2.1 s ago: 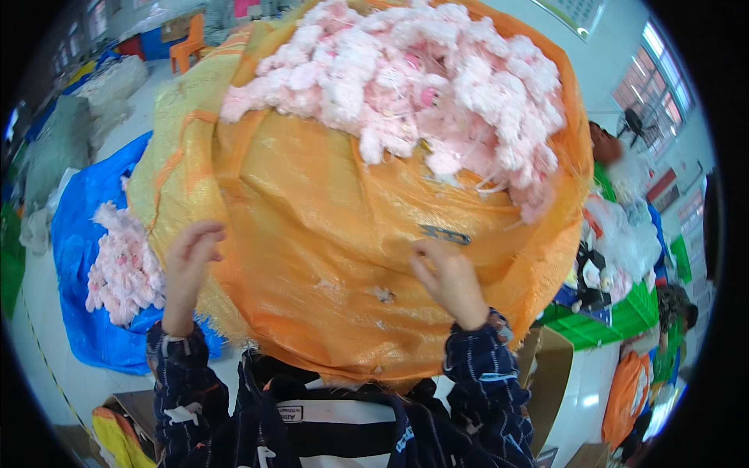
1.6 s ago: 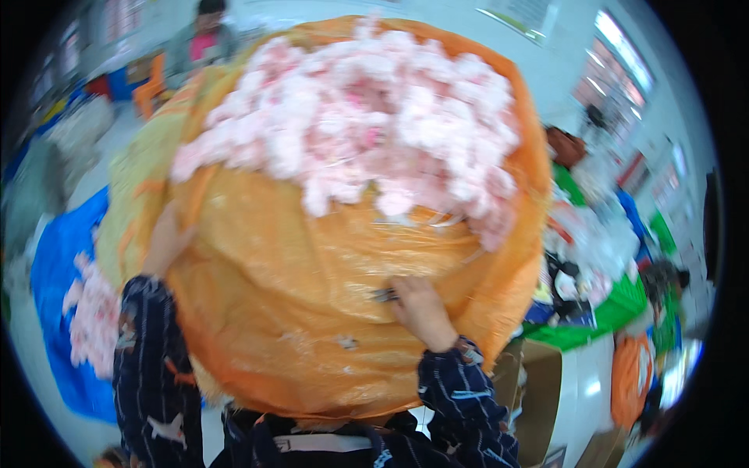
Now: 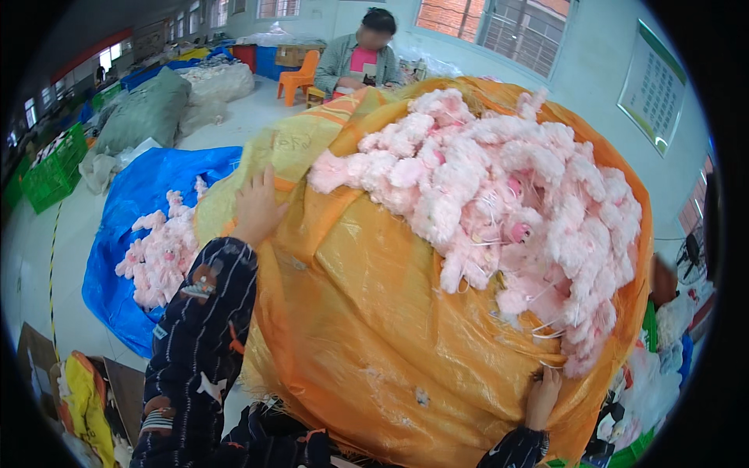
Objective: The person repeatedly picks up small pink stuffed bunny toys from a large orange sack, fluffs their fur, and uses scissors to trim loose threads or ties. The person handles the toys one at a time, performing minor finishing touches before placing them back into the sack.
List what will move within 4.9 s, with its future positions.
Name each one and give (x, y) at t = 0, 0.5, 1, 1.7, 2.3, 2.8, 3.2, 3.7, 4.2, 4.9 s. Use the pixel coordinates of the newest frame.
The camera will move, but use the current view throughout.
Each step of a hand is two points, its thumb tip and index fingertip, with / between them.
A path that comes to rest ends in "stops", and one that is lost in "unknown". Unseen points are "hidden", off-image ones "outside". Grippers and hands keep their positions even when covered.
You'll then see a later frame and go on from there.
small dark thread scissors: (538, 376) (541, 372) (541, 374) (556, 370) (553, 365) (551, 361) (558, 365) (548, 367) (558, 362) (558, 362)
large orange woven sack: (392, 292) (389, 301) (377, 296) (380, 293) (406, 301) stops
pink plush bunny: (359, 172) (359, 172) (359, 172) (359, 172) (359, 172) (359, 172) (359, 172) (335, 198) (380, 314) (421, 367)
left hand: (283, 197)/(273, 171) (265, 226)/(265, 218) (199, 297)/(206, 285) (187, 325)/(196, 316) (264, 248)/(276, 215) (299, 204)/(299, 207) (295, 193)/(296, 199) (310, 214)/(309, 224) (372, 360)/(356, 361) (370, 408)/(386, 366)
right hand: (543, 381)/(547, 366) (544, 379)/(548, 365) (544, 381)/(549, 369) (560, 378)/(563, 367) (573, 356)/(576, 347) (552, 372)/(559, 361) (560, 372)/(569, 361) (546, 365)/(548, 355) (409, 353)/(422, 320) (446, 358)/(450, 342)

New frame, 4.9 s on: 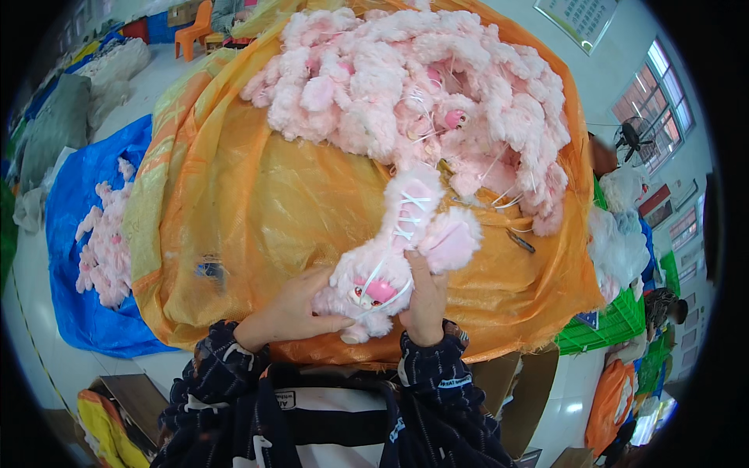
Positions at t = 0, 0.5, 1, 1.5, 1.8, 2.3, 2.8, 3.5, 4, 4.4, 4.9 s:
pink plush bunny: (386, 267) (374, 283) (372, 293) (364, 297) (357, 276) (322, 250) (326, 248) (340, 255) (344, 247) (342, 242) (337, 241)
left hand: (352, 323)/(352, 275) (337, 336)/(352, 308) (348, 343)/(357, 318) (345, 337)/(352, 309) (338, 319)/(343, 295) (325, 290)/(327, 272) (332, 297)/(328, 266) (335, 306)/(338, 282) (329, 300)/(325, 263) (325, 297)/(322, 263) (322, 301)/(322, 270)
right hand: (408, 251)/(407, 235) (415, 247)/(387, 236) (378, 265)/(381, 242) (366, 268)/(371, 247) (377, 235)/(385, 213) (396, 212)/(395, 214) (368, 259)/(366, 242) (390, 235)/(391, 217) (378, 384)/(349, 357) (387, 280)/(399, 258) (360, 276)/(361, 243)

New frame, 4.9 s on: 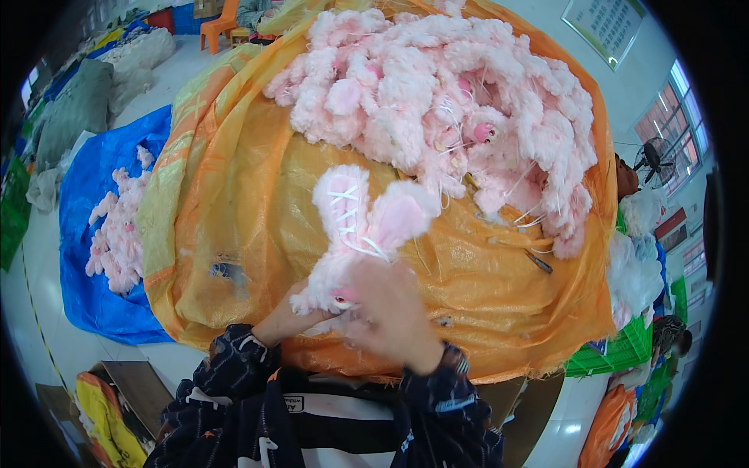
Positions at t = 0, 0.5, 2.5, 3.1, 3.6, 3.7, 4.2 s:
pink plush bunny: (355, 252) (315, 240) (93, 134) hidden hidden hidden hidden
pink plush bunny: (442, 170) (442, 170) (442, 170) (436, 173) (369, 237) (355, 267) (348, 265)
left hand: (335, 312)/(337, 280) (321, 287)/(328, 266) (119, 218)/(127, 178) (329, 329)/(336, 300) (345, 293)/(341, 248) (344, 287)/(337, 242) (317, 251)/(327, 243)
right hand: (376, 293)/(379, 259) (360, 339)/(362, 326) (372, 287)/(367, 297) (422, 209)/(426, 200) (409, 286)/(393, 263) (397, 297)/(372, 275) (347, 324)/(365, 272)

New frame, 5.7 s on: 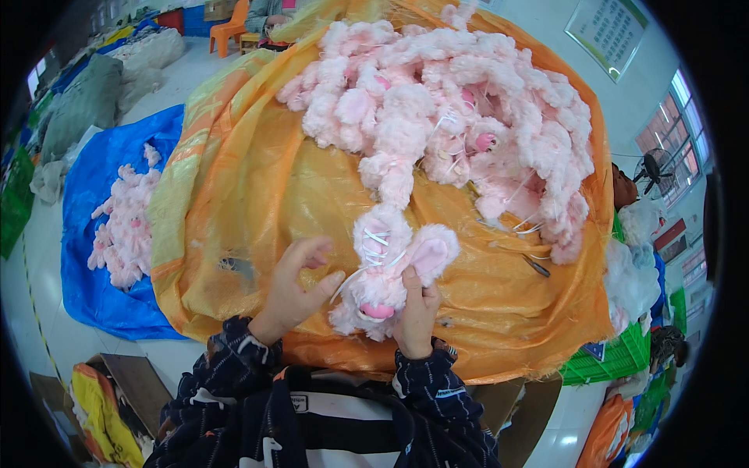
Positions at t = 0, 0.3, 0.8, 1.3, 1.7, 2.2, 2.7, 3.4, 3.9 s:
pink plush bunny: (382, 278) (380, 277) (374, 281) (367, 284) (362, 288) (361, 286) (362, 286) (377, 287) (351, 302)
left hand: (336, 270)/(335, 252) (346, 285)/(343, 273) (355, 275)/(350, 253) (366, 266)/(367, 245) (361, 249)/(360, 240) (351, 250)/(355, 236) (334, 234)/(335, 226) (350, 339)/(357, 312) (349, 337)/(349, 292)
right hand: (409, 268)/(397, 263) (404, 270)/(394, 263) (397, 271)/(390, 263) (391, 271)/(381, 266) (382, 275)/(373, 272) (382, 273)/(372, 268) (384, 273)/(374, 267) (397, 271)/(381, 260) (350, 304)/(354, 284)

